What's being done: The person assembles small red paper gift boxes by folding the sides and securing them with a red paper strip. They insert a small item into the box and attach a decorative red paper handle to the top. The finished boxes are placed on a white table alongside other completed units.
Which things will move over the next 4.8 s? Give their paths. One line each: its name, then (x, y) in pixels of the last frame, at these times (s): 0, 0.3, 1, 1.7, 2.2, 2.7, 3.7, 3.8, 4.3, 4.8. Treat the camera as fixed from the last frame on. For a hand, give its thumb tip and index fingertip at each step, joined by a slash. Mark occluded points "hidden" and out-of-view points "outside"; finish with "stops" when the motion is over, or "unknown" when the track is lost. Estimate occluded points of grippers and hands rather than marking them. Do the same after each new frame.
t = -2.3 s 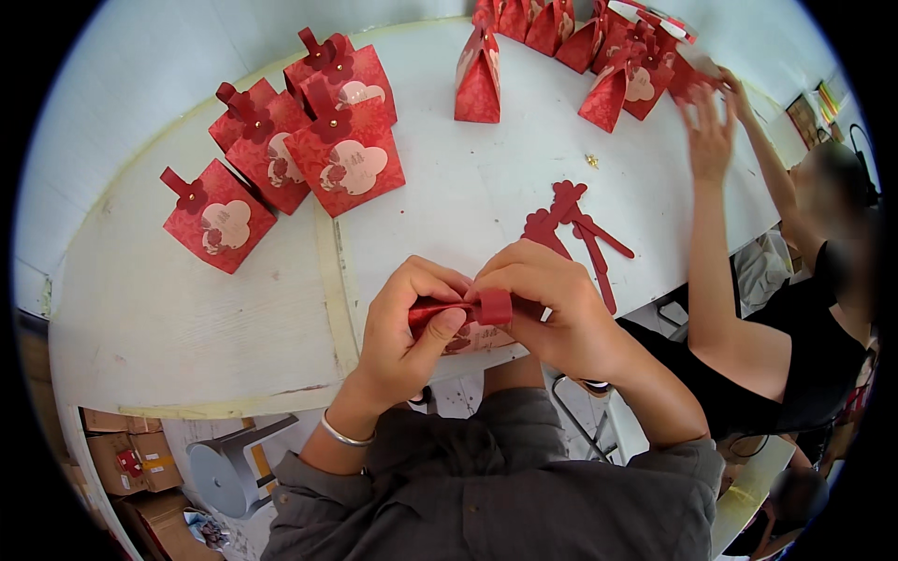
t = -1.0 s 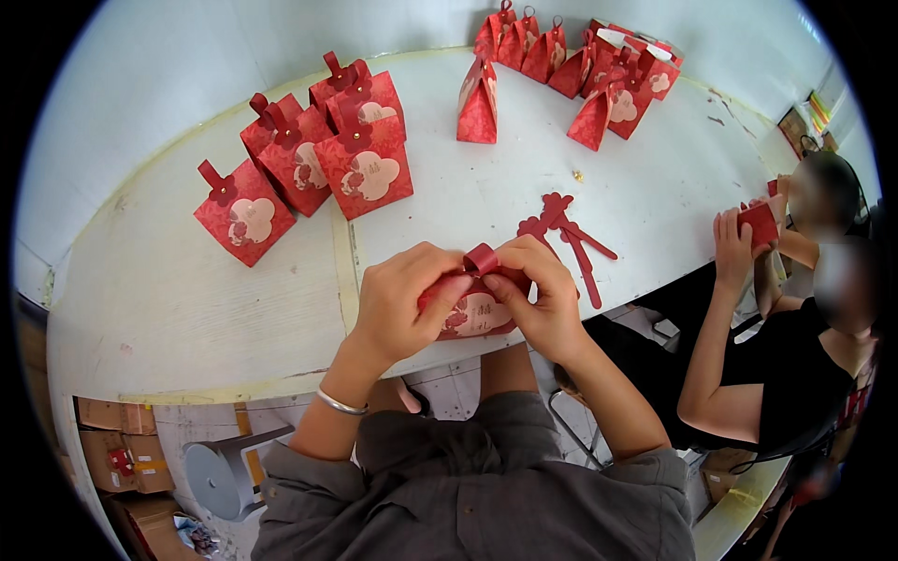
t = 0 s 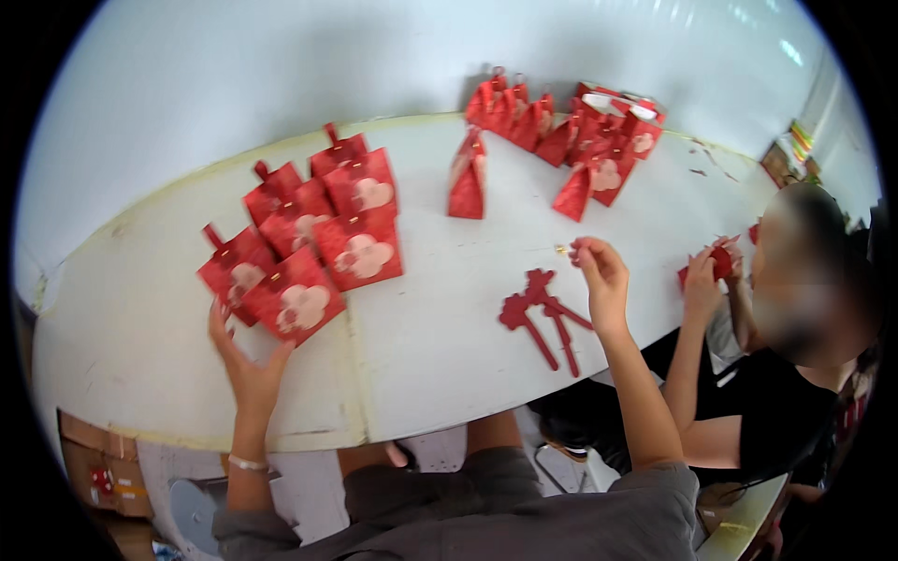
red gift box with pink packets inside: (643, 137) (643, 137) (631, 119) (599, 50) (388, 338) (386, 340) (398, 360) stops
left hand: (284, 342)/(219, 301) (286, 403)/(243, 379) (315, 449)/(304, 430) (326, 446)/(311, 431) (400, 391)/(352, 352) (392, 390)/(340, 333) (385, 369)/(380, 356) (382, 365)/(376, 348) (385, 362)/(388, 352) (389, 356)/(394, 352)
right hand: (581, 251)/(575, 242) (629, 190)/(639, 186) (629, 120)/(628, 114) (632, 68)/(625, 54) (442, 375)/(466, 323) (443, 375)/(453, 323) (443, 357)/(441, 345) (442, 354)/(439, 335) (440, 356)/(431, 333) (439, 360)/(428, 356)

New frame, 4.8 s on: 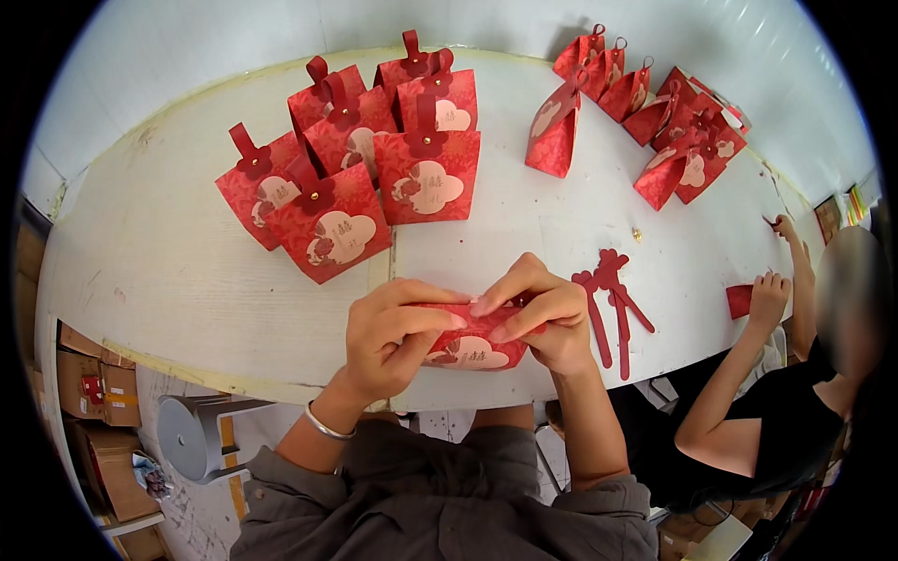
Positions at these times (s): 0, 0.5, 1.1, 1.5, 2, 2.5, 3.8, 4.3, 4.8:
red gift box with pink packets inside: (470, 337) (473, 334) (467, 299) (465, 335) (463, 341) (455, 334) (461, 336) (484, 327) (495, 327)
red paper handle strip with flower end: (599, 276) (599, 276) (599, 276) (599, 276) (599, 276) (599, 276) (599, 276) (607, 274) (595, 223)
left hand: (442, 320)/(452, 319) (449, 320)/(454, 308) (476, 353)/(465, 275) (442, 317)/(466, 295) (431, 316)/(433, 312) (414, 320)/(412, 313) (401, 327)/(399, 318) (449, 318)/(449, 309) (461, 318)/(468, 323)
right hand: (500, 336)/(492, 332) (510, 323)/(497, 319) (458, 356)/(470, 313) (495, 321)/(489, 279) (495, 343)/(494, 302) (468, 355)/(488, 288) (531, 300)/(530, 277) (581, 303)/(582, 304) (642, 341)/(632, 313)

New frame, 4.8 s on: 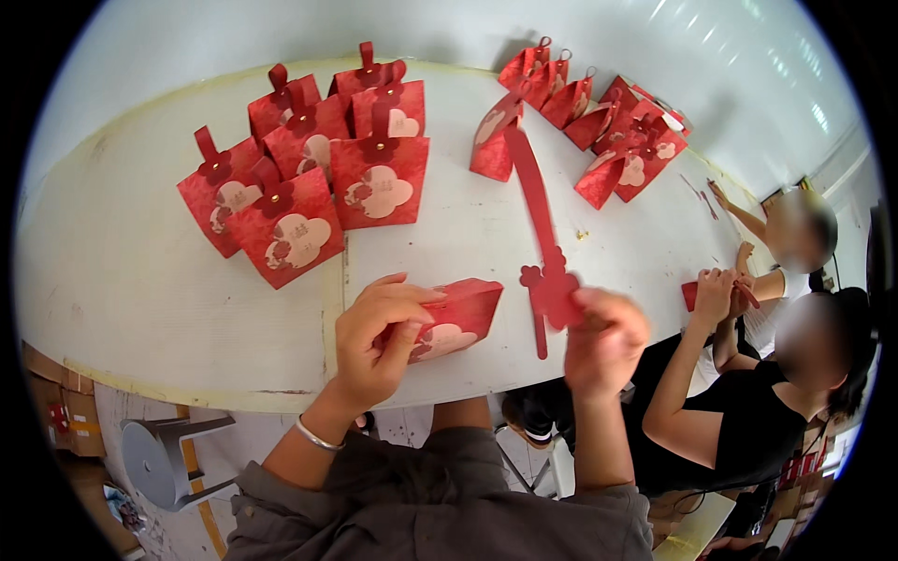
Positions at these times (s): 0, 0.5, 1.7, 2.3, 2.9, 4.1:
red paper handle strip with flower end: (537, 217) (425, 248) (394, 284) (397, 286) (455, 273) (480, 370)
small brass fastener: hidden hidden (584, 233) (576, 235) (453, 320) (443, 323)
left hand: (416, 313)/(423, 318) (436, 320)/(426, 318) (406, 317)/(401, 309) (410, 317)/(403, 309) (424, 320)/(424, 308) (427, 325)/(425, 314)
right hand: (589, 320)/(578, 296) (457, 324)/(469, 294) (569, 259)/(572, 250) (581, 241)/(581, 237) (459, 344)/(462, 326) (454, 350)/(461, 332)

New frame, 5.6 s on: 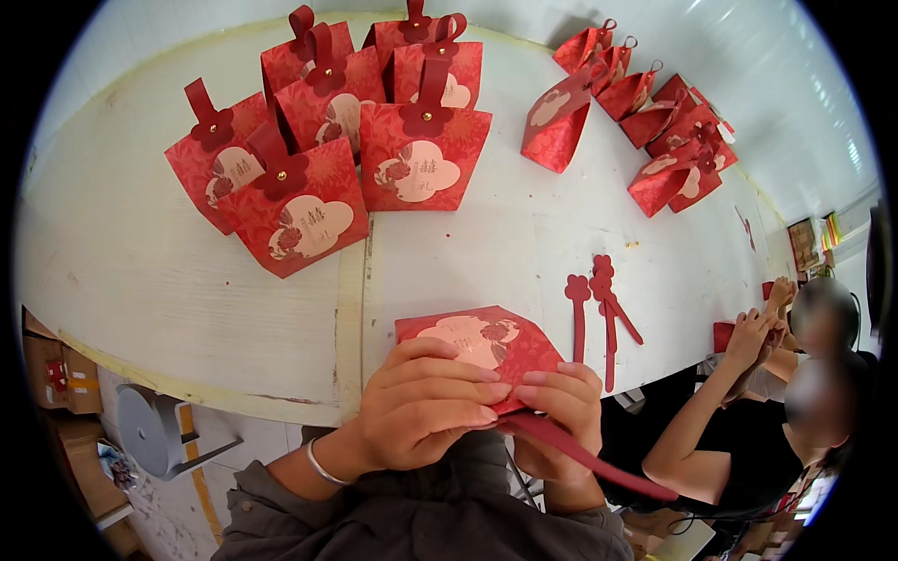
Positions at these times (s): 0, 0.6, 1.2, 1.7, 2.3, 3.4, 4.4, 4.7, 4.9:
red gift box with pink packets inside: (480, 358) (482, 360) (475, 362) (481, 379) (480, 376) (474, 370) (478, 357) (479, 356) (480, 348)
red paper handle strip with flower end: (578, 452) (581, 430) (526, 334) (561, 496) (535, 467) (553, 437) (551, 438) (553, 433) (548, 425)
left hand: (489, 411)/(482, 414) (496, 421)/(491, 406) (493, 414)/(501, 408) (489, 431)/(498, 435) (499, 442)/(499, 450) (481, 429)/(499, 434) (500, 418)/(502, 422) (498, 411)/(502, 416) (496, 398)/(500, 395)
right hand: (492, 420)/(507, 413) (490, 415)/(505, 414) (505, 416)/(536, 386) (541, 479)/(558, 439) (550, 447)/(530, 425) (535, 421)/(520, 411) (543, 417)/(527, 407) (545, 422)/(528, 410) (535, 413)/(525, 398)

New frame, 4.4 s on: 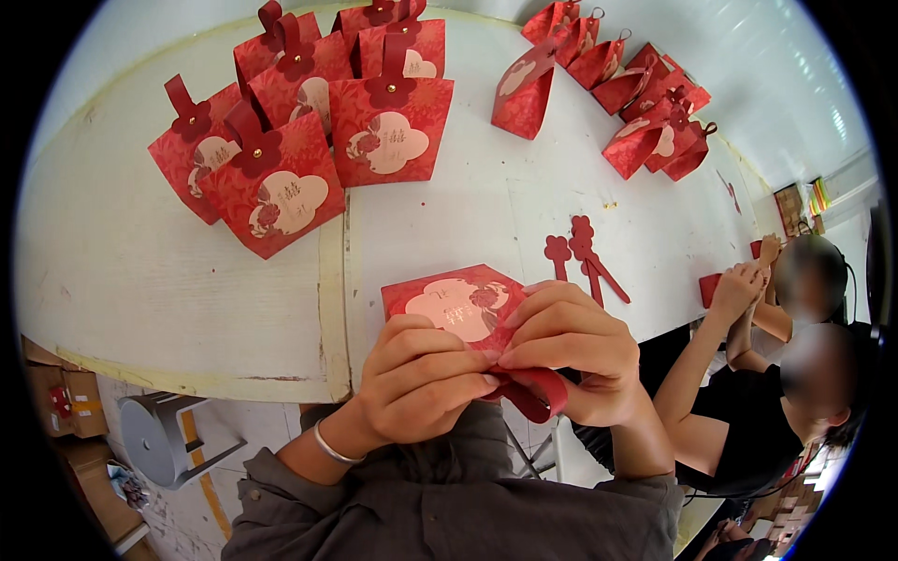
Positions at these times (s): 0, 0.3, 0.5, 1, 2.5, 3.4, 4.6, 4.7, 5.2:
red paper handle strip with flower end: (539, 393) (541, 388) (534, 379) (519, 397) (506, 407) (507, 384) (502, 304) (496, 305) (465, 244)
left hand: (486, 377)/(486, 378) (483, 370)/(486, 372) (480, 356)/(482, 350) (475, 380)/(482, 378) (467, 362)/(471, 374) (451, 335)/(465, 339) (451, 312)/(452, 289) (456, 313)/(456, 290) (467, 301)/(462, 286)
right hand: (529, 373)/(509, 359) (532, 378)/(511, 364) (521, 370)/(507, 350) (500, 384)/(504, 352) (501, 388)/(506, 376) (500, 367)/(500, 346) (516, 305)/(488, 292) (518, 302)/(488, 285) (491, 279)/(498, 271)

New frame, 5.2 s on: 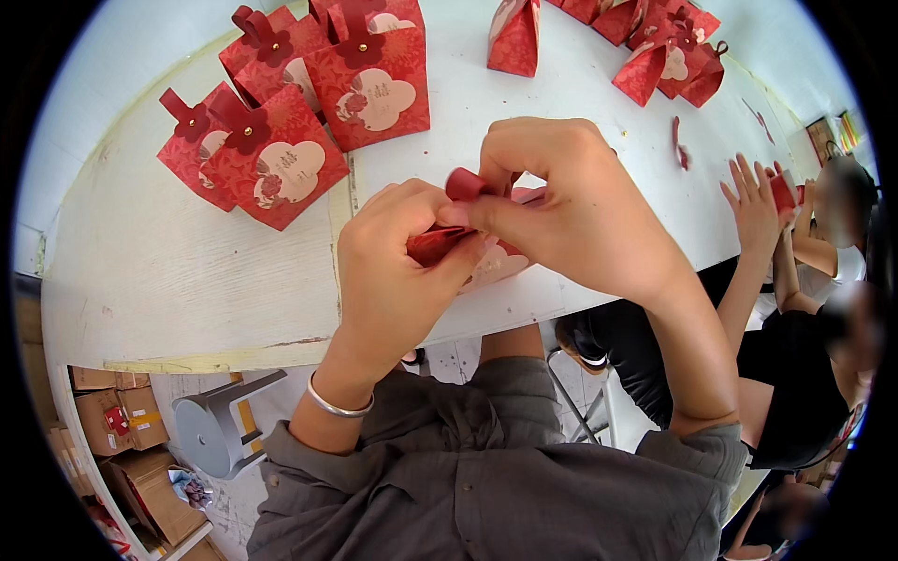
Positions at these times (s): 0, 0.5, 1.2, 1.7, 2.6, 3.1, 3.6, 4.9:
red gift box with pink packets inside: (480, 250) (481, 251) (477, 245) (366, 163) (360, 167) stops
red paper handle strip with flower end: (469, 185) (482, 205) (498, 248) (335, 116) (325, 103) stops
open red gift box with assorted sweets: (680, 8) (680, 8) (680, 8) (680, 8) (680, 8) (681, 10) (683, 0) (478, 217)
left hand: (467, 237)/(458, 221) (481, 239)/(459, 229) (486, 255)/(458, 218) (319, 124)/(316, 112) (374, 342)/(352, 296) (396, 396)/(390, 347) (393, 409)/(385, 362) (456, 268)/(404, 220)
right hand: (483, 208)/(488, 197) (500, 228)/(477, 202) (508, 241)/(485, 213) (502, 167)/(519, 78) (721, 47)/(723, 43) (692, 23)/(695, 6) outside (525, 259)/(545, 198)

